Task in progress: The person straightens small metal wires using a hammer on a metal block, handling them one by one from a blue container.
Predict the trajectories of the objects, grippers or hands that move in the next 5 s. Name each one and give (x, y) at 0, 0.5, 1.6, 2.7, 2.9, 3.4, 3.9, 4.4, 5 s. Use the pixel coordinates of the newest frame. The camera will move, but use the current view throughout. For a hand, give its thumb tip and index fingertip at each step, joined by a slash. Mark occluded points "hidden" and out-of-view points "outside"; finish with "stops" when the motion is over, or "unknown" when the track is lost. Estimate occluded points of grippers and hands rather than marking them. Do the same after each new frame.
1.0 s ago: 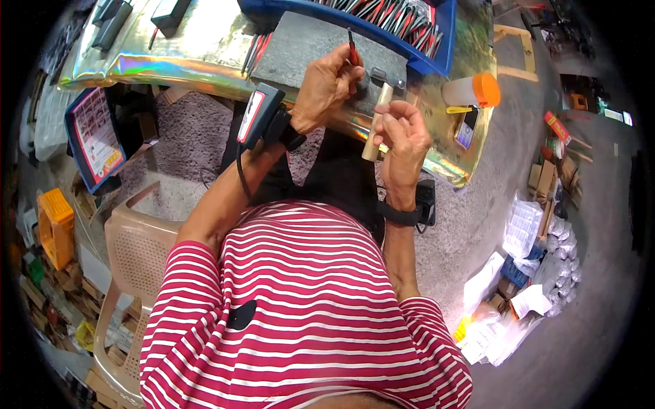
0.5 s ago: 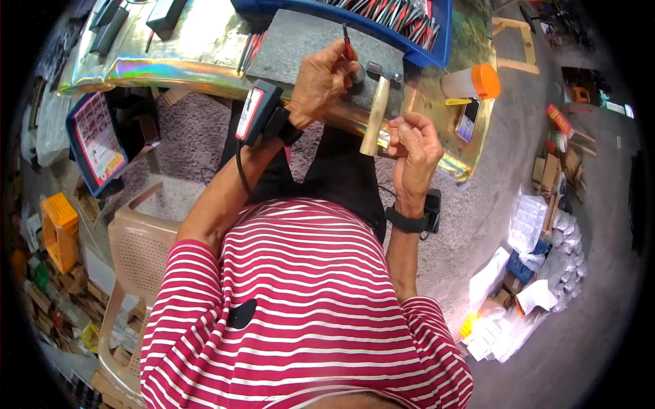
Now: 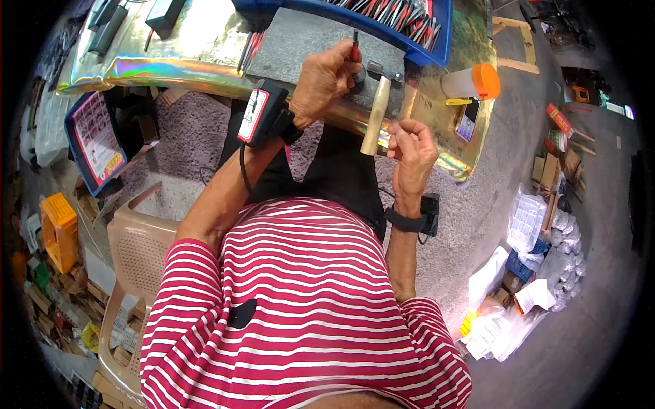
wooden-handled hammer: (378, 108) (378, 109) (487, 105) (382, 107) (373, 103) (377, 107) stops
thin red and black metal tool: (355, 50) (371, 63) (375, 69) outside hidden hidden hidden hidden hidden
left hand: (357, 66)/(355, 64) (354, 76)/(364, 67) (363, 79)/(367, 72) outside outside outside (210, 45)/(211, 40) (239, 51)/(236, 46) (254, 50)/(247, 40)
right hand: (402, 127)/(402, 122) (376, 115)/(364, 119) (470, 137)/(466, 136) (385, 113)/(368, 122) (386, 116)/(367, 127) (426, 117)/(423, 117) (429, 110)/(428, 109) (432, 105)/(436, 113) (430, 113)/(430, 117)

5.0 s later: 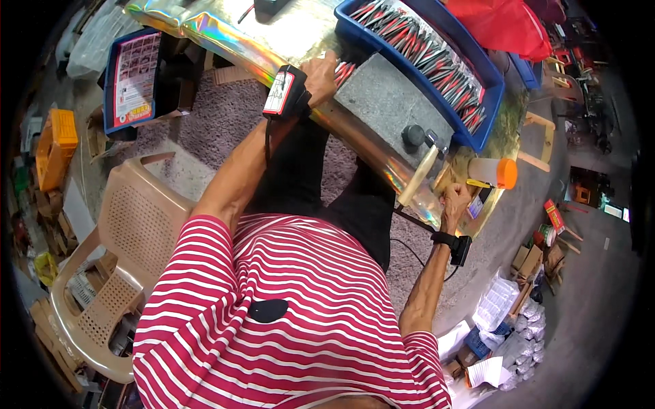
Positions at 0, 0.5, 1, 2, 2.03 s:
left hand: (333, 75)/(331, 63) (329, 75)/(324, 65) (319, 75)/(318, 62) (314, 63)/(312, 53) (311, 62)/(309, 50)
right hand: (450, 185)/(448, 188) (449, 187)/(450, 184) (452, 187)/(454, 186) (434, 170)/(433, 169) (431, 170)/(430, 168)

